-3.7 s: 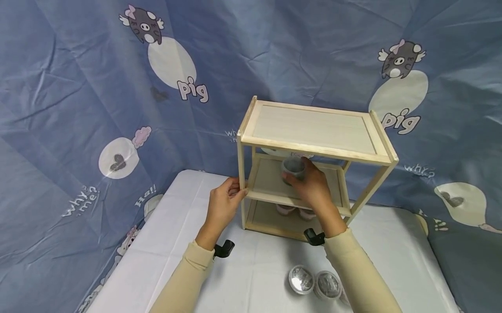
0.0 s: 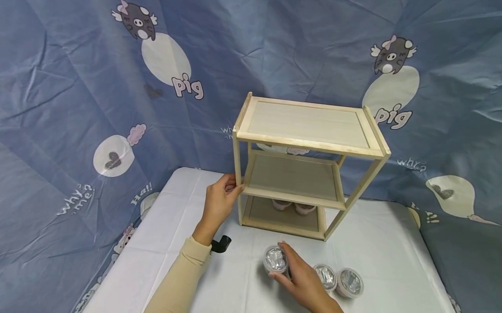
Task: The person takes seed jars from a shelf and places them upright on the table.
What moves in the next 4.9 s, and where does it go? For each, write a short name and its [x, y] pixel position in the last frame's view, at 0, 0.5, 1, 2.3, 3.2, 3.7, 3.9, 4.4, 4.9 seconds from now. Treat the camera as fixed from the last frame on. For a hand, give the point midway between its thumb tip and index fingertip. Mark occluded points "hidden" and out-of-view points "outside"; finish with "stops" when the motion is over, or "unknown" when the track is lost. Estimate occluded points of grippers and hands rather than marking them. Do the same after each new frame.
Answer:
right hand: [269, 257] [267, 259] [267, 260] [270, 263] [270, 262] [284, 234] [289, 224] [292, 205] [294, 203]

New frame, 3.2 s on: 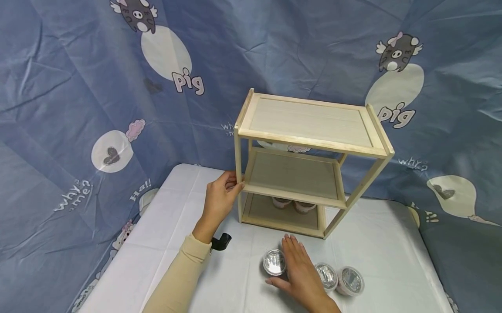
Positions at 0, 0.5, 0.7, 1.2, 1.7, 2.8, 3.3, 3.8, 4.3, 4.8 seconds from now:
round pinkish seed jar with clear lid: [305, 206] [305, 206] [305, 206] [305, 206] [303, 206] [302, 205] [300, 206] [295, 211] [276, 220] [251, 244]
right hand: [270, 260] [284, 233] [289, 223] [292, 203] [294, 201] [296, 199] [294, 200] [289, 213] [271, 218] [244, 242]

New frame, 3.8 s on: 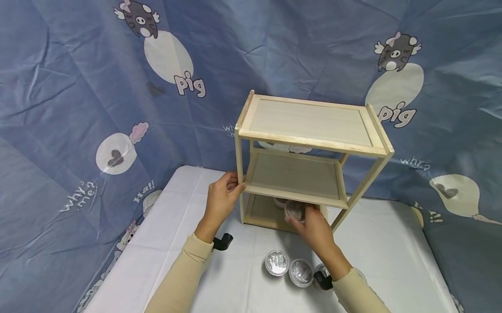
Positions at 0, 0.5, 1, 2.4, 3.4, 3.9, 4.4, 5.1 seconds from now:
round pinkish seed jar with clear lid: [296, 211] [277, 220] [252, 245] [249, 257] stops
right hand: [290, 214] [272, 219] [246, 243] [243, 256] [245, 258] [240, 250] [247, 230] [266, 205]

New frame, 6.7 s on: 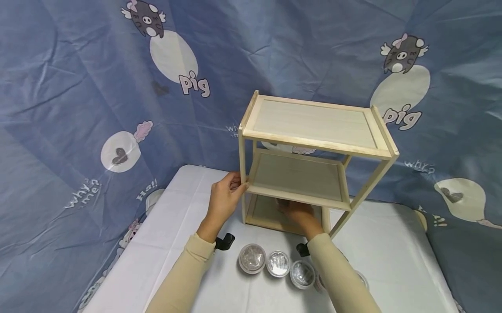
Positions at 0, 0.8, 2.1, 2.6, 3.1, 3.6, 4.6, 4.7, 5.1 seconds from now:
round pinkish seed jar with clear lid: [283, 203] [276, 212] [226, 239] [223, 249] [223, 252] [223, 253] [229, 255] stops
right hand: [277, 200] [271, 205] [217, 240] [213, 250] [218, 253] [219, 254] [234, 251] [235, 250] [240, 250]

